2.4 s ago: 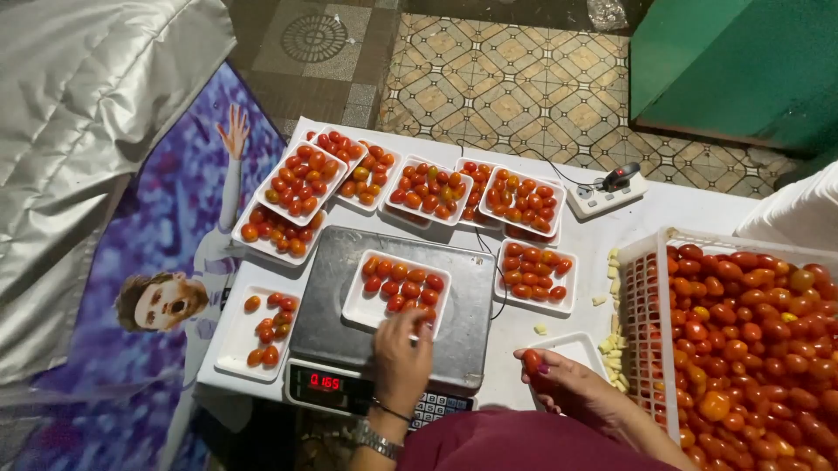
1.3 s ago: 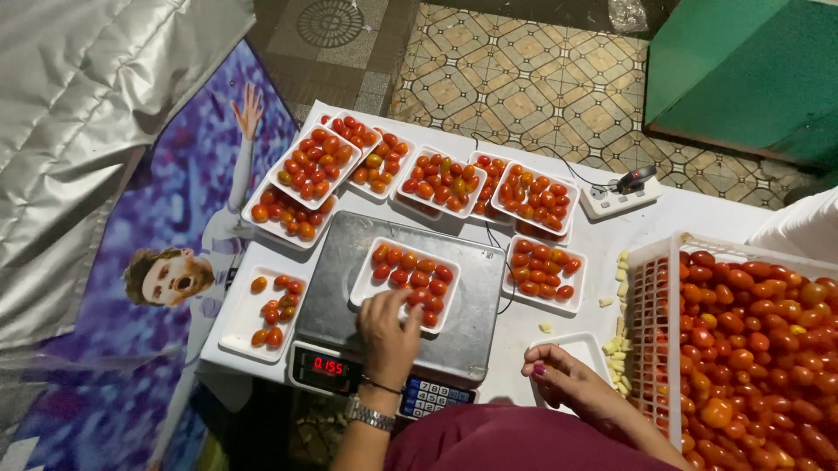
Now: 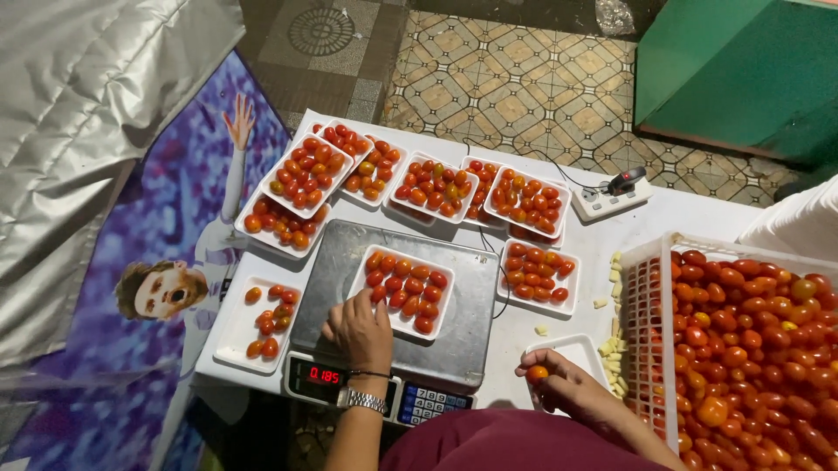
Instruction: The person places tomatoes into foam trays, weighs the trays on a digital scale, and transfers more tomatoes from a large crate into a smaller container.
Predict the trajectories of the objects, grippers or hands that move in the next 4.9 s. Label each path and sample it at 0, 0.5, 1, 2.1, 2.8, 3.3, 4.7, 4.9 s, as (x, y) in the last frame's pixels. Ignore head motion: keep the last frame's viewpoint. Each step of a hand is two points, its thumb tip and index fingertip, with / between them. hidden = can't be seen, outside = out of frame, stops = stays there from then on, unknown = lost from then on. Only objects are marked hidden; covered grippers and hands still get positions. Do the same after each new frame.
orange-red cherry tomato: (537, 374) (531, 376) (523, 372) (406, 302) (363, 294) stops
left hand: (381, 302)/(374, 292) (401, 309)/(392, 296) (518, 376)/(521, 365) (411, 312)/(405, 298) (365, 303)/(359, 292) (367, 306)/(359, 293) (505, 384)/(504, 369) (509, 388)/(509, 369)

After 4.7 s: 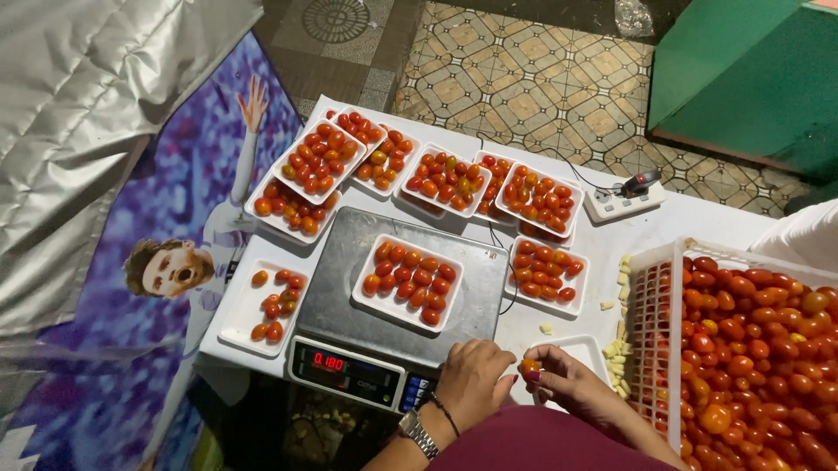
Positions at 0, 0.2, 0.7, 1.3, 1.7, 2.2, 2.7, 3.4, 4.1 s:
orange-green cherry tomato: (529, 368) (527, 369) (521, 374) (392, 306) stops
left hand: (510, 380)/(510, 365) (514, 384)/(515, 365) (524, 390)/(517, 368) (400, 319)/(386, 299) (398, 315)/(381, 296) (496, 374)/(491, 377) (502, 382)/(495, 383) (441, 340)/(435, 330) (413, 334)/(401, 315)

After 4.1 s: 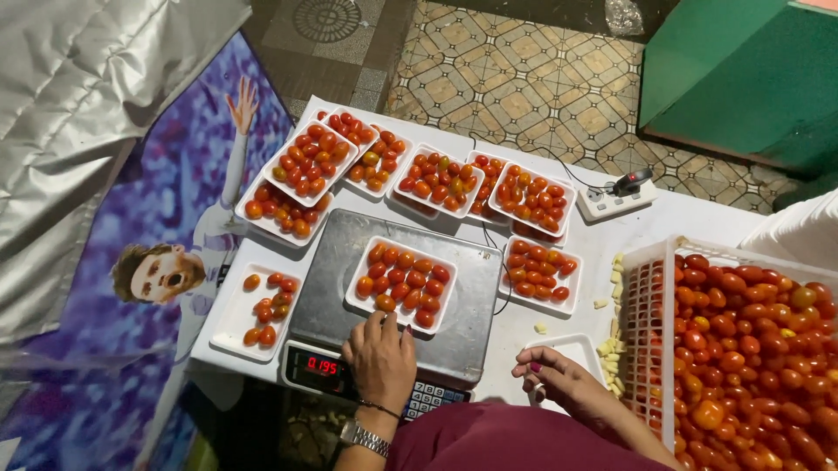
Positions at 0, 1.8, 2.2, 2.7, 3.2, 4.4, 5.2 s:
small orange cherry tomato: hidden hidden hidden hidden hidden (523, 373) (390, 307)
right hand: (533, 364)/(519, 361) (773, 388)/(776, 372) (731, 387)/(730, 381) (713, 378)/(725, 375) (744, 374)/(733, 353) (521, 376)/(517, 362) (526, 373)/(518, 370)

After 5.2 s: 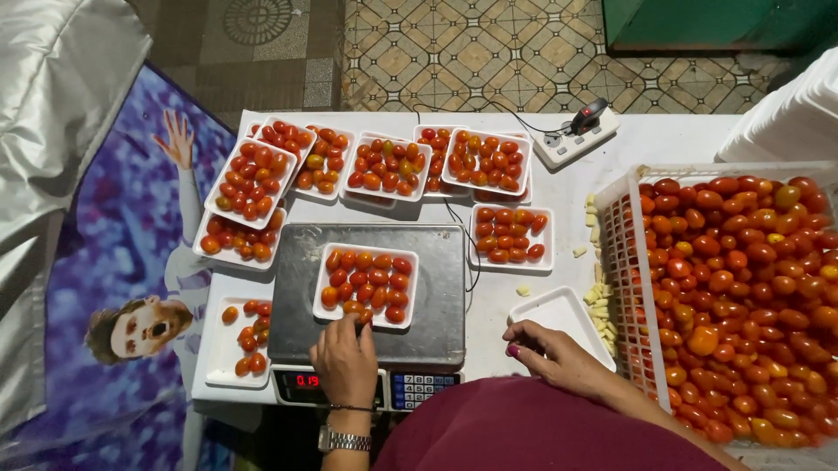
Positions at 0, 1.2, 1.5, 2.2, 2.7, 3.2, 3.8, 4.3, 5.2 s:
white foam tray filled with tomatoes: (367, 285) (367, 285) (367, 285) (367, 285) (367, 285) (367, 286) (367, 285) (368, 283) (550, 228)
left hand: (367, 329)/(358, 316) (230, 367)/(222, 347) (231, 367)/(225, 347) (241, 364)/(235, 344) (283, 346)/(275, 329) (331, 322)/(312, 309) (323, 311)/(320, 301) (322, 314)/(317, 305) (500, 257)/(490, 245)
right hand: (513, 350)/(506, 347) (511, 350)/(501, 346) (512, 350)/(501, 347) (513, 350)/(503, 347) (514, 351)/(502, 346) (515, 350)/(507, 348) (591, 309)/(578, 295) (681, 308)/(668, 296) (635, 310)/(642, 290)

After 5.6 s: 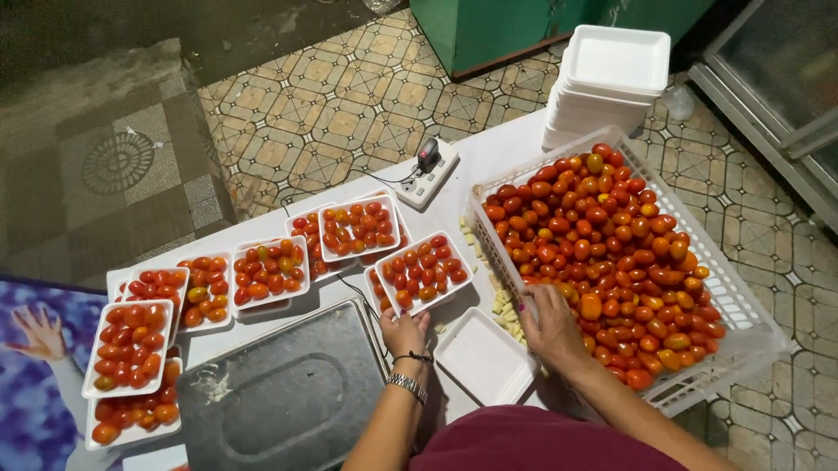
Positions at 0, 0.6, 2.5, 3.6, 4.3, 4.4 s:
white foam tray: (486, 357) (486, 357) (486, 357) (503, 368) stops
left hand: (403, 314)/(396, 308) (398, 317)/(390, 311) (383, 426)/(385, 402) (456, 367)/(456, 353) (451, 384)/(461, 373) (446, 384)/(456, 369)

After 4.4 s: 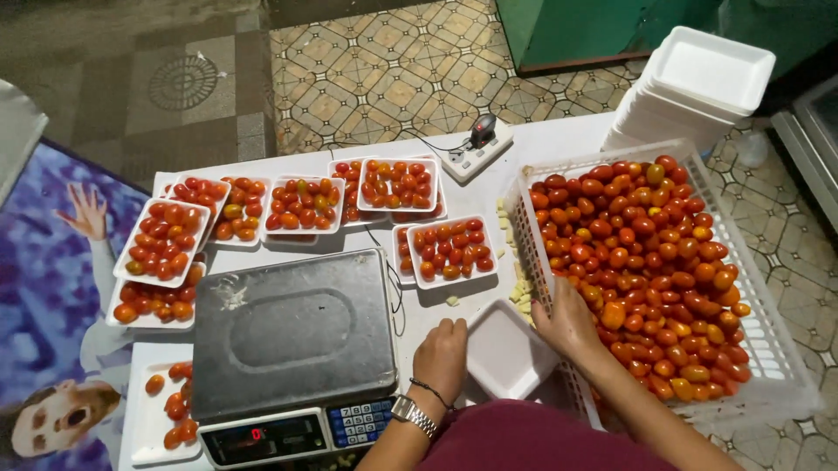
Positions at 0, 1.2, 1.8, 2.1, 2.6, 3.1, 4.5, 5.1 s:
white foam tray: (507, 349) (467, 346) (478, 345) (483, 345) (482, 347) (478, 347) (525, 350) (527, 352)
red cherry tomato: hidden hidden (580, 250) (532, 289) (514, 312) (506, 314) hidden hidden
left hand: (446, 351)/(460, 339) (436, 384)/(425, 362) (445, 381)/(434, 356) (450, 382)/(434, 352) (447, 383)/(434, 353) (445, 386)/(430, 356) (486, 374)/(473, 341) (486, 375)/(479, 343)
right hand: (538, 304)/(548, 284) (553, 286)/(547, 289) (579, 257)/(584, 239) (536, 301)/(537, 275) (512, 325)/(510, 308) (580, 279)/(574, 266) (546, 330)/(554, 311) (541, 328)/(550, 307)

